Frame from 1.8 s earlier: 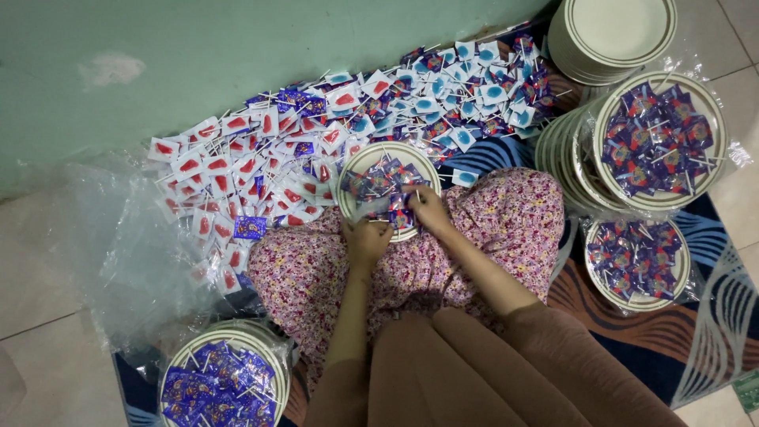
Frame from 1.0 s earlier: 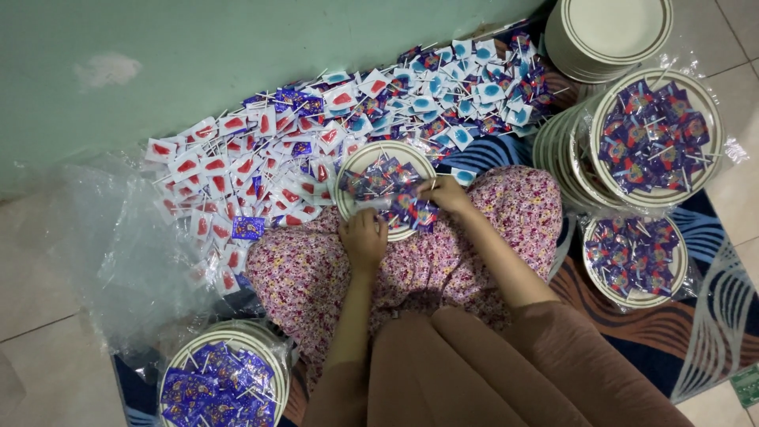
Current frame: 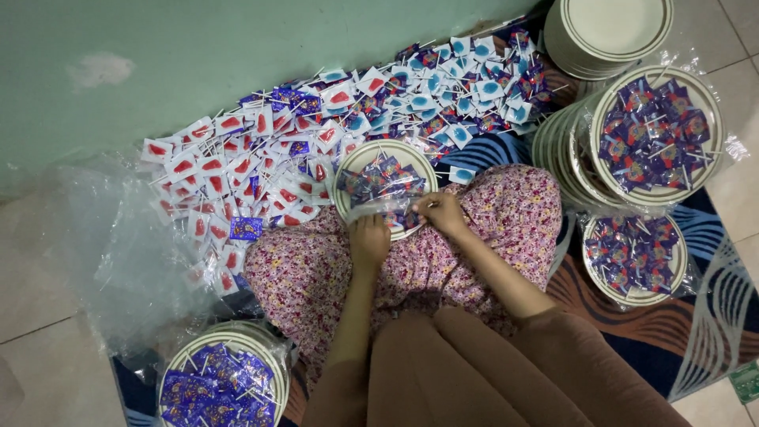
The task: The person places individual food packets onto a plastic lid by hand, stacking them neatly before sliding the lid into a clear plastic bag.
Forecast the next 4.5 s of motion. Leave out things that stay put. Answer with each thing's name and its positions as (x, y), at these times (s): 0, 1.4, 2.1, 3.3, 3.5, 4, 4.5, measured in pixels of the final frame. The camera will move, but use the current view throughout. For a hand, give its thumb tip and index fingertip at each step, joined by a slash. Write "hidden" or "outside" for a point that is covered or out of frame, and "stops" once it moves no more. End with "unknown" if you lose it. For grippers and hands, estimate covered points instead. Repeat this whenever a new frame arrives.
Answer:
purple lollipop packet: hidden hidden (459, 136) (409, 212) (400, 212) (397, 212) (395, 207)
left hand: (387, 228)/(379, 220) (395, 239)/(396, 220) (397, 238)/(392, 218) (399, 232)/(389, 207) stops
right hand: (417, 207)/(415, 202) (429, 183)/(414, 185) (448, 170)/(452, 152) (420, 211)/(409, 209) (404, 207)/(398, 205) (399, 224)/(398, 213) (391, 223)/(390, 203)

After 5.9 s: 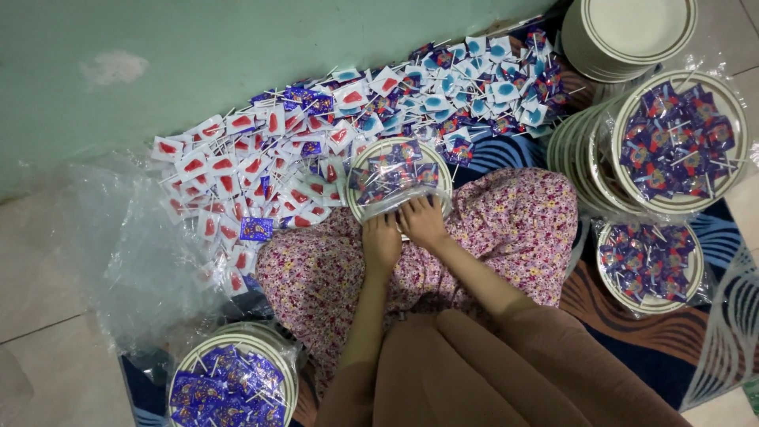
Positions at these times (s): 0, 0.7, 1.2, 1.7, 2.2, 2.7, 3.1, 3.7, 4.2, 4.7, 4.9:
purple lollipop packet: (458, 149) (458, 149) (454, 143) (453, 156) (463, 153) (400, 203) (399, 205) (405, 208) (397, 208) (407, 198) (407, 198)
right hand: (396, 212)/(401, 206) (427, 191)/(421, 186) (447, 164)/(454, 127) (448, 169)/(456, 156) (466, 157)/(471, 150) (404, 199)/(402, 196) (404, 210)/(402, 207) (408, 211)/(409, 201) (396, 223)/(397, 216) (426, 185)/(423, 179) (466, 153)/(475, 132)

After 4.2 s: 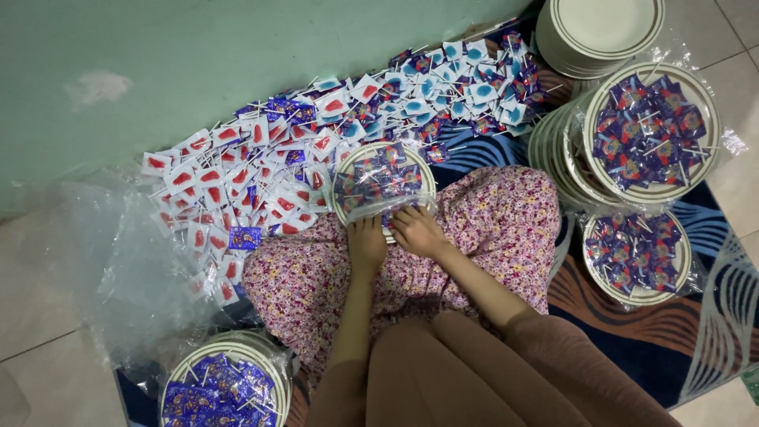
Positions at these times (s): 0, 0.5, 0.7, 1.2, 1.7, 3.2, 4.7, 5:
cream plastic lid in a clear bag: (383, 192) (385, 188) (385, 188) (376, 198) (374, 195) (376, 170) (374, 177) (374, 177)
purple lollipop packet: hidden hidden hidden hidden (503, 59) (476, 121) (381, 213) (386, 203)
left hand: (379, 233)/(380, 214) (380, 229)/(384, 211) (381, 228)/(385, 212) (379, 238)/(377, 223) (376, 234)/(376, 215) (373, 207)/(377, 196) (381, 219)/(379, 208) (371, 205)/(369, 210)
right hand: (390, 231)/(391, 224) (417, 193)/(413, 188) (456, 160)/(464, 138) (487, 72)/(515, 55) (480, 63)/(510, 53) (466, 122)/(471, 113) (394, 218)/(390, 217) (392, 210)/(385, 201)

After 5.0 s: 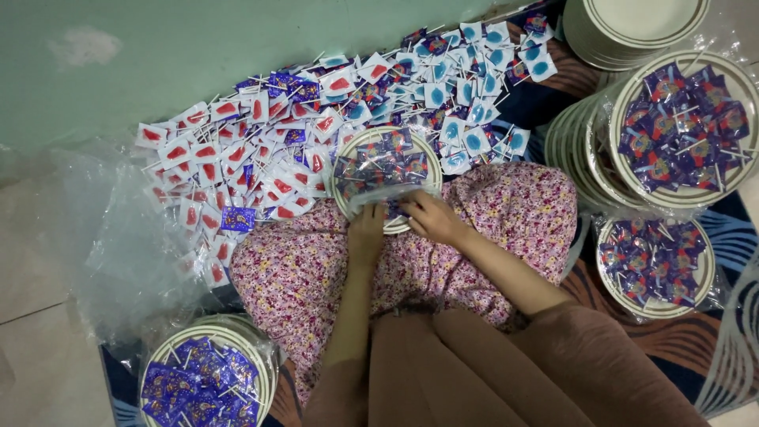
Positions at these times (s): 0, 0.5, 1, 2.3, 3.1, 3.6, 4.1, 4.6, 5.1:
purple lollipop packet: hidden hidden hidden hidden (461, 141) (478, 132) (413, 204) (398, 206) (394, 205)
right hand: (403, 215)/(397, 205) (405, 213)/(401, 211) (401, 209)/(398, 204) (406, 201)/(403, 196) (457, 161)/(456, 125) (469, 134)/(468, 123) (409, 210)/(407, 205) (404, 209)/(405, 208) (402, 219)/(400, 213)

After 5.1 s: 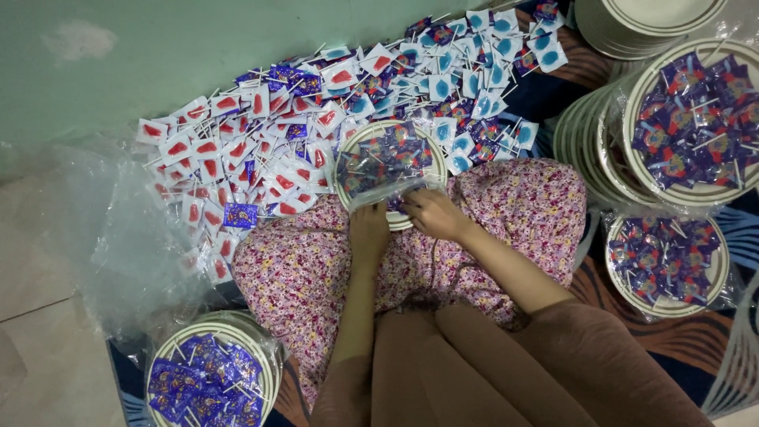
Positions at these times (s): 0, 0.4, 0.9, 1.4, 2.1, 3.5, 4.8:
purple lollipop packet: hidden hidden hidden hidden (506, 133) (508, 113) (402, 206)
left hand: (381, 212)/(383, 202) (383, 214)/(386, 202) (395, 221)/(397, 199) (398, 223)/(401, 202) (390, 215)/(392, 199) (391, 210)/(391, 195) (391, 213)/(397, 199)
right hand: (408, 215)/(405, 209) (409, 203)/(401, 200) (408, 214)/(412, 203) (412, 207)/(417, 189) (484, 150)/(519, 108) (524, 109)/(522, 103) (404, 216)/(399, 216)

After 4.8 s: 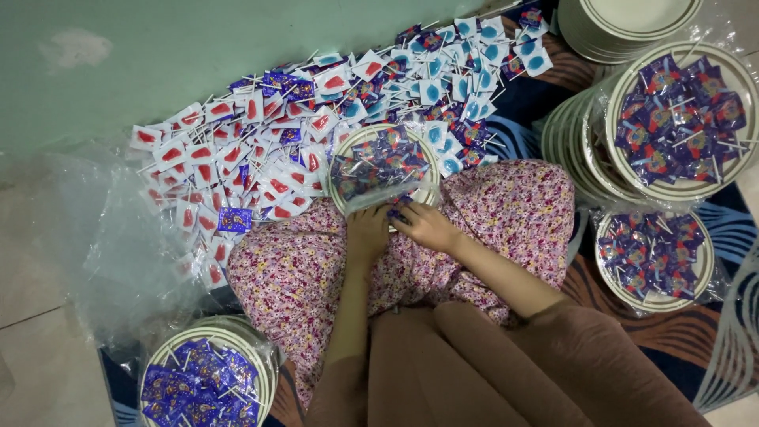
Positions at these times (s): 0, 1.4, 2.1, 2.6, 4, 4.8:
purple lollipop packets: (471, 147) (471, 147) (471, 147) (469, 140) (477, 126) (393, 208)
left hand: (387, 219)/(392, 205) (382, 220)/(381, 216) (380, 216)/(379, 211) (375, 216)/(373, 214) (375, 218)/(373, 214) (369, 219)/(369, 214)
right hand: (400, 223)/(395, 222) (395, 222)/(392, 217) (469, 154)/(489, 125) (467, 156)/(475, 138) (500, 121)/(495, 119) (416, 205)/(408, 203)

